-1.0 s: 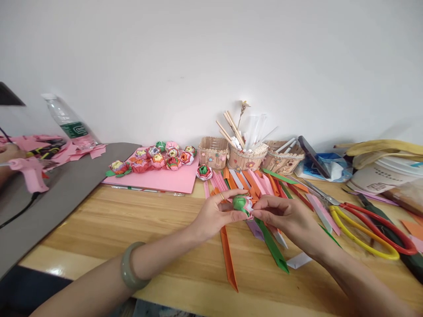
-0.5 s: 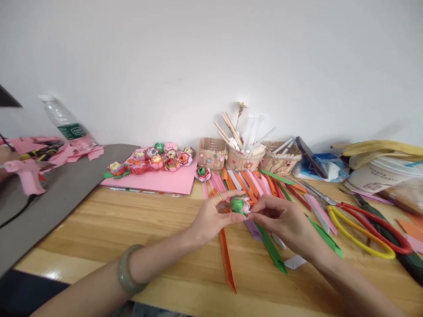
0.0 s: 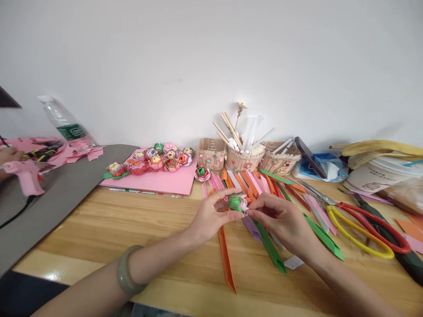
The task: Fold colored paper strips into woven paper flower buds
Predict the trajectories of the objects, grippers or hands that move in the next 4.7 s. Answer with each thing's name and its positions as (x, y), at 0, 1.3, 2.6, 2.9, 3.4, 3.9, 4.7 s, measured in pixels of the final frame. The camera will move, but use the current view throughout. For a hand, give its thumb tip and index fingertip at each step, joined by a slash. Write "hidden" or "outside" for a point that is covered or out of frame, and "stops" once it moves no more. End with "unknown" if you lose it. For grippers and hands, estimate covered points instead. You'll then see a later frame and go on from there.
green, pink and orange paper flower bud: (238, 203) (239, 202) (247, 206) (243, 205) (242, 202) (243, 205) (244, 207)
left hand: (246, 215)/(242, 191) (242, 210)/(237, 188) (236, 200)/(247, 192) (240, 208)/(243, 189) (242, 209)/(241, 186) stops
right hand: (247, 209)/(247, 216) (261, 218)/(246, 209) (259, 207)/(258, 211) (258, 206)/(257, 210) (254, 206)/(253, 213) (255, 207)/(251, 212) (257, 208)/(257, 219)

